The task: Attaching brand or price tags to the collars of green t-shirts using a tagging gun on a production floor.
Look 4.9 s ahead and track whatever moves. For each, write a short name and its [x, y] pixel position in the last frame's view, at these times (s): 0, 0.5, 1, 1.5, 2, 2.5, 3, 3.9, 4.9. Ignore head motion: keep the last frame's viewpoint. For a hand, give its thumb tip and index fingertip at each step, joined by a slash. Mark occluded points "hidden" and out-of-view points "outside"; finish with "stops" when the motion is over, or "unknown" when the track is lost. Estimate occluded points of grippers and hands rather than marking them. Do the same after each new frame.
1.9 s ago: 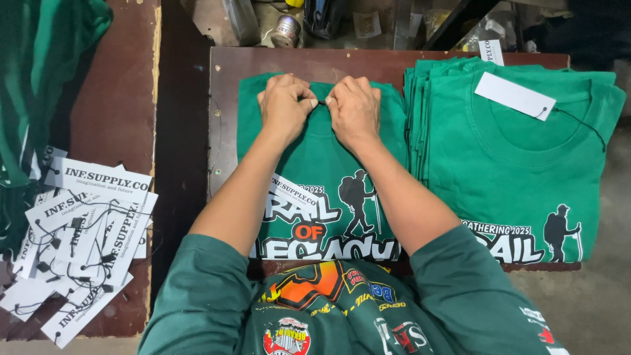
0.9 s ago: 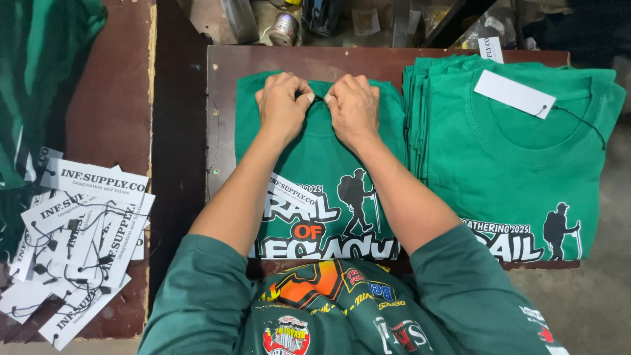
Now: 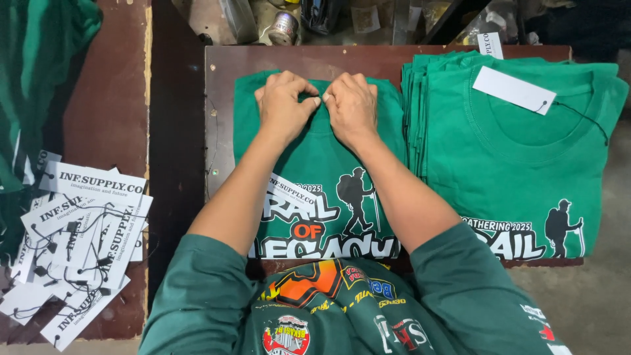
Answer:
left hand: [314, 102]/[312, 98] [314, 91]/[311, 92] [307, 95]/[305, 96] [309, 92]/[307, 93] [307, 94]/[304, 94] [309, 92]/[307, 91] [315, 89]/[310, 92] [303, 86]/[304, 88] [308, 94]/[305, 97]

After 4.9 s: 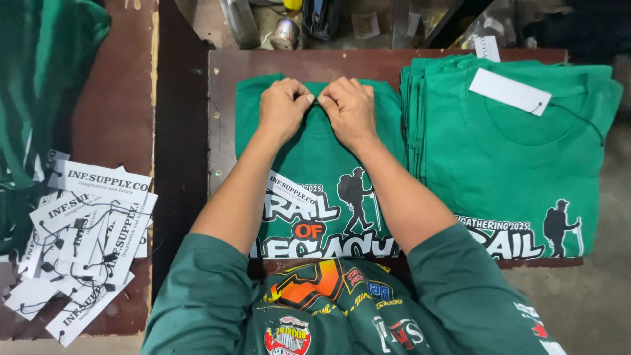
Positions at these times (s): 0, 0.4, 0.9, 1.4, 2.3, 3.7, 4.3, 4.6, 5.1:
folded green printed t-shirt: [319, 172] [319, 172] [319, 172] [319, 172] [319, 172] [308, 175] [317, 172] [328, 157] [619, 157]
white brand tag with black string: [291, 189] [293, 166] [297, 135] [302, 123] [302, 123] [302, 123] [302, 123] [294, 112] [550, 32]
left hand: [309, 97]/[306, 100] [313, 90]/[314, 86] [313, 89]/[310, 83] [300, 67]/[290, 60] [373, 243]/[376, 220] [355, 249]/[357, 238] [303, 254]/[312, 229] [276, 242]/[296, 223] [581, 294]/[614, 272]
right hand: [320, 98]/[322, 100] [367, 86]/[376, 91] [428, 117]/[427, 127] [436, 121]/[431, 132] [427, 244]/[420, 238] [365, 150]/[386, 117] [371, 144]/[389, 106] [366, 105]/[377, 47] outside

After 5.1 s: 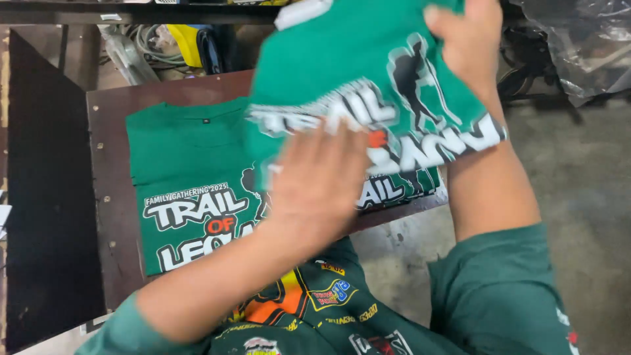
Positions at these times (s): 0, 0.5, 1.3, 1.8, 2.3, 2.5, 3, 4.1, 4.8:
folded green printed t-shirt: [370, 79] [365, 135] [360, 130] stops
white brand tag with black string: [304, 12] [331, 53] stops
white brand tag with black string: outside outside outside outside outside outside outside outside [130, 156]
left hand: [349, 157]/[357, 134] [310, 84]/[291, 88] [360, 122]/[338, 80] [343, 149]/[319, 106] [217, 203]/[183, 168] [80, 218]/[17, 190] outside outside [57, 175]/[76, 170]
right hand: [436, 38]/[440, 0] [414, 112]/[426, 79] [377, 101]/[394, 68] [375, 107]/[396, 75] [215, 173]/[213, 136] [138, 191]/[117, 165] outside [12, 184]/[22, 182] [171, 193]/[166, 193]

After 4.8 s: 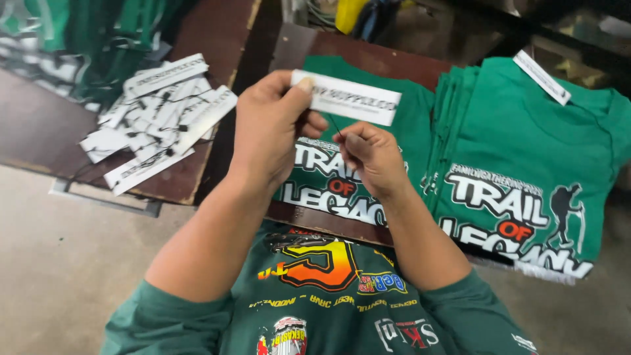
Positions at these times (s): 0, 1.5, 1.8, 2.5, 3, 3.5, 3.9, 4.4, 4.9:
white brand tag with black string: [346, 98] [305, 161] stops
left hand: [310, 90]/[318, 92] [371, 158]/[375, 152] [370, 159]/[370, 158] [362, 155]/[363, 156] [363, 159]/[365, 161] [360, 161]/[361, 161] [358, 159]/[359, 159] [354, 161]/[356, 159] [359, 163]/[358, 163]
right hand: [345, 144]/[341, 141] [380, 157]/[382, 149] [379, 156]/[380, 149] [370, 158]/[366, 156] [371, 159]/[370, 163] [364, 162]/[363, 160] [370, 157]/[363, 159] [365, 162]/[365, 166] [366, 157]/[369, 165]

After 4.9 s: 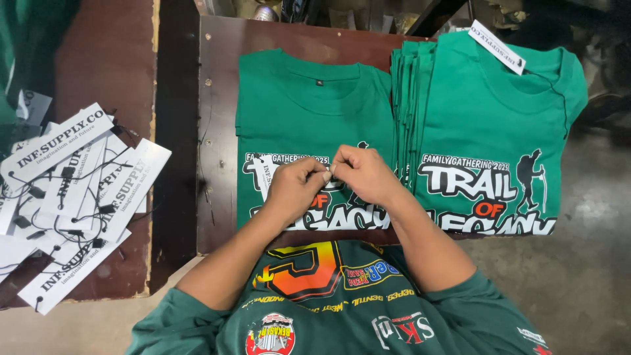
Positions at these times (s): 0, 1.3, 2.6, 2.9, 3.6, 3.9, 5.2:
white brand tag with black string: [264, 177] [265, 221] [269, 188] stops
left hand: [327, 174]/[326, 174] [273, 123]/[278, 126] [292, 87]/[292, 90] [295, 88]/[294, 92] [306, 94]/[303, 96] [305, 94]/[301, 96] [301, 89]/[298, 98]
right hand: [334, 166]/[338, 174] [326, 138]/[328, 111] [317, 92]/[320, 93] [312, 98]/[314, 92] [316, 91]/[319, 88] [318, 100]/[322, 94] [320, 91]/[325, 96]

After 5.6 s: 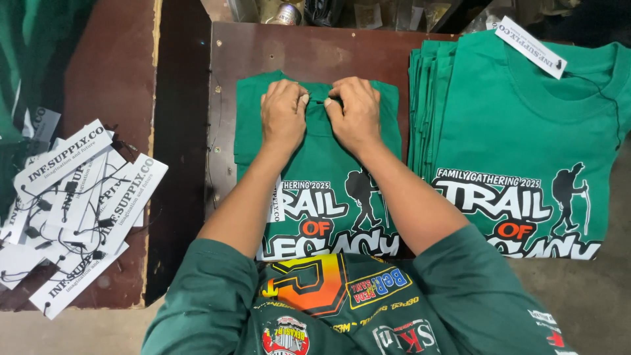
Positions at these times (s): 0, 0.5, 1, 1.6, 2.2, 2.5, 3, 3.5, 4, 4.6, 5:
left hand: [307, 97]/[304, 99] [307, 99]/[305, 100] [317, 106]/[314, 107] [314, 104]/[311, 105] [306, 96]/[305, 99] stops

